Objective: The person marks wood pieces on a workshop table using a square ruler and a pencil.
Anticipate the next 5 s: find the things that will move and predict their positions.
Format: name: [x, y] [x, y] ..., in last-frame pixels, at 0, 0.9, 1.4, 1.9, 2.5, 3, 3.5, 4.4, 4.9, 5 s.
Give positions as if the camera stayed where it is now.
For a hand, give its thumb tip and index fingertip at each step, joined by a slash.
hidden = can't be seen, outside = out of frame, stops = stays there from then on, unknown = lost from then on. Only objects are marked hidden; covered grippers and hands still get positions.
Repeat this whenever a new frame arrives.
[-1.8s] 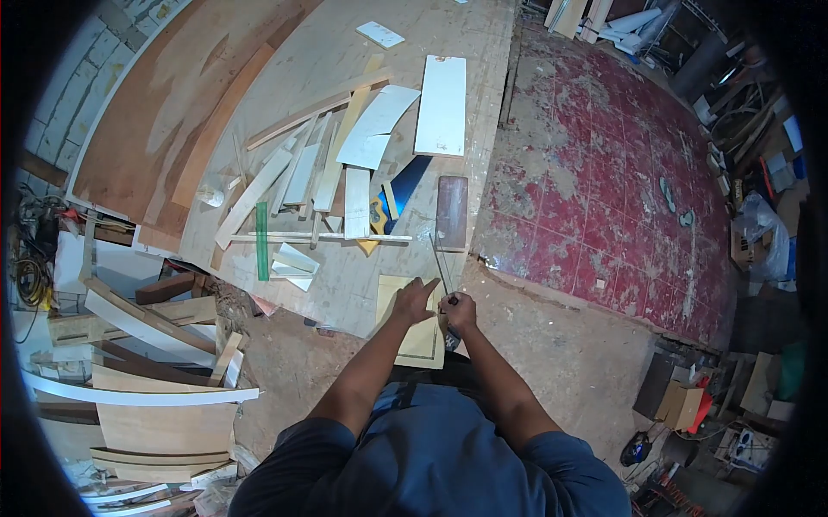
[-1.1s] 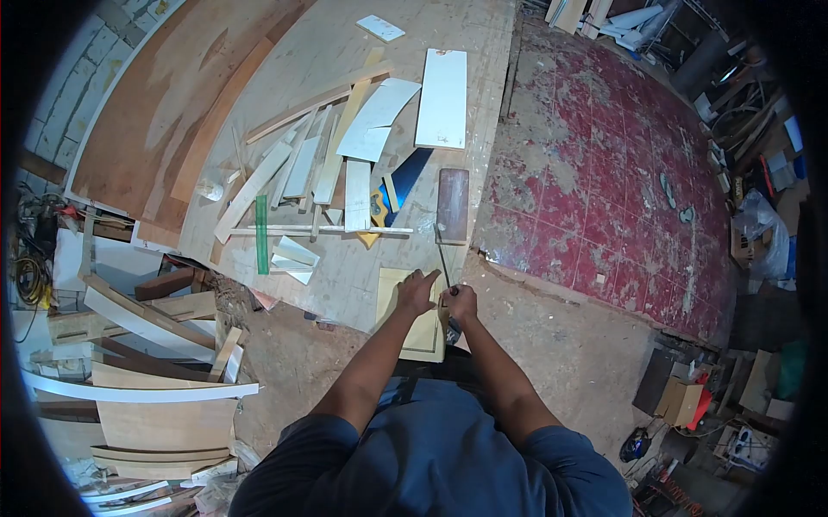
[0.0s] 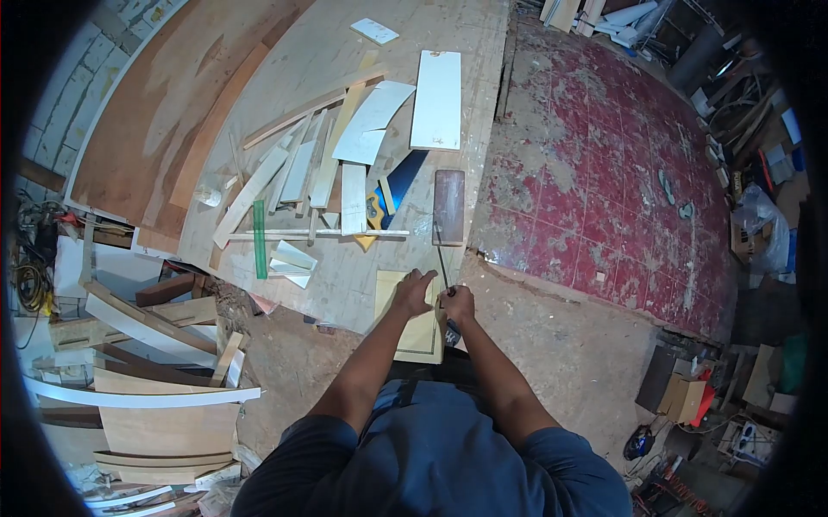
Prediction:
thin saw blade with black handle: [442, 264] [441, 265] [442, 262] [453, 247] [356, 284] [358, 277] [364, 271] stops
left hand: [430, 307]/[434, 272] [429, 306]/[435, 272] [431, 303]/[434, 280] [441, 308]/[439, 298] [449, 309]/[451, 291] [438, 319]/[436, 302] [421, 309]/[425, 304] [283, 208]/[282, 206] [274, 213]/[273, 211] [272, 220]/[269, 217]
right hand: [442, 293]/[446, 296] [442, 293]/[446, 295] [443, 294]/[451, 295] [453, 289]/[461, 285] [363, 264]/[360, 255] [372, 248]/[370, 244] [438, 291]/[451, 286] stops

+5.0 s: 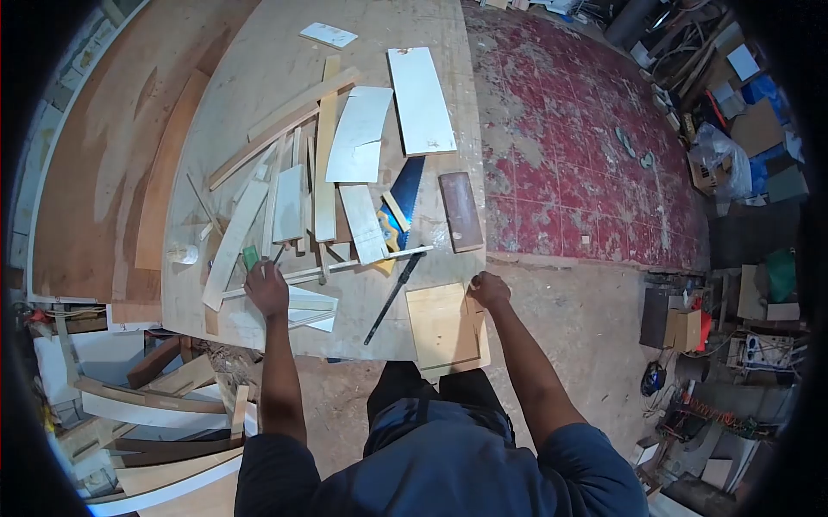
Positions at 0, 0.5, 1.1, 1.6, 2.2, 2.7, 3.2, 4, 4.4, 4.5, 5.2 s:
dark pencil: [278, 257] [458, 307] [457, 298] [452, 295] [448, 288] [495, 256] [504, 272] [488, 263] [461, 288] [458, 294] [459, 305]
left hand: [278, 268]/[274, 266] [453, 315]/[457, 309] [470, 313]/[464, 307] [469, 310]/[459, 302] [464, 309]/[453, 302] [465, 306]/[466, 294] [474, 303]/[472, 303] [496, 298]/[475, 288] [499, 285]/[472, 281] [499, 283]/[471, 281] [507, 284]/[480, 283]
right hand: [469, 293]/[477, 285] [471, 296]/[478, 294] [470, 295]/[479, 292] [469, 294]/[475, 291] [446, 278]/[450, 278] [489, 258]/[482, 253] [499, 264]/[491, 254] [495, 264]/[491, 262] [466, 282]/[461, 286] [462, 288]/[459, 291] [462, 298]/[458, 301]

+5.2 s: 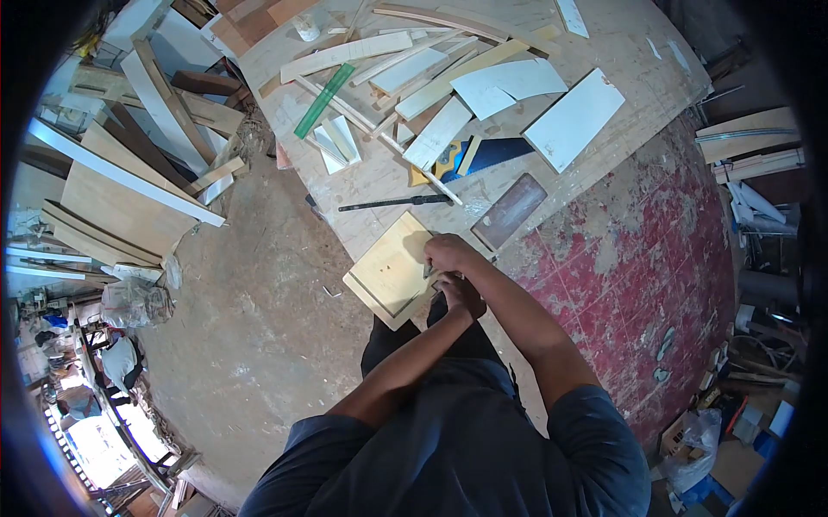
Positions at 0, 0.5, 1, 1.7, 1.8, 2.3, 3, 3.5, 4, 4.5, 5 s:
pale square wooden panel: [397, 270] [397, 270] [397, 270] [397, 270] [397, 270] [397, 270] [397, 270] [400, 272] [402, 271] [402, 276] [427, 284]
thin saw blade with black handle: [395, 202] [395, 202] [395, 202] [395, 202] [395, 202] [395, 202] [389, 207] [479, 319] [464, 338] [453, 297] [472, 325]
dark pencil: [428, 264] [431, 263] [454, 242] [526, 283] [515, 290] [383, 180] [366, 149] stops
small thin wood strip: [433, 278] [434, 275] [440, 270] [441, 253] [441, 252] [346, 138] stops
left hand: [476, 297]/[461, 272] [479, 301]/[462, 266] [476, 302]/[461, 265] [443, 273]/[443, 256] [444, 273]/[441, 252] [351, 149]/[339, 137] [328, 198]/[333, 187] [398, 256]/[415, 232] [426, 282]/[448, 255] [422, 273]/[437, 242] [450, 290]/[476, 269]
right hand: [436, 263]/[431, 261] [438, 256]/[438, 255] [455, 230]/[457, 231] [529, 285]/[529, 283] [519, 295]/[518, 293] [388, 196]/[390, 195] [426, 207]/[428, 202] [459, 341]/[464, 339] [426, 340]/[429, 341] [416, 311]/[427, 318] [434, 322]/[439, 331]

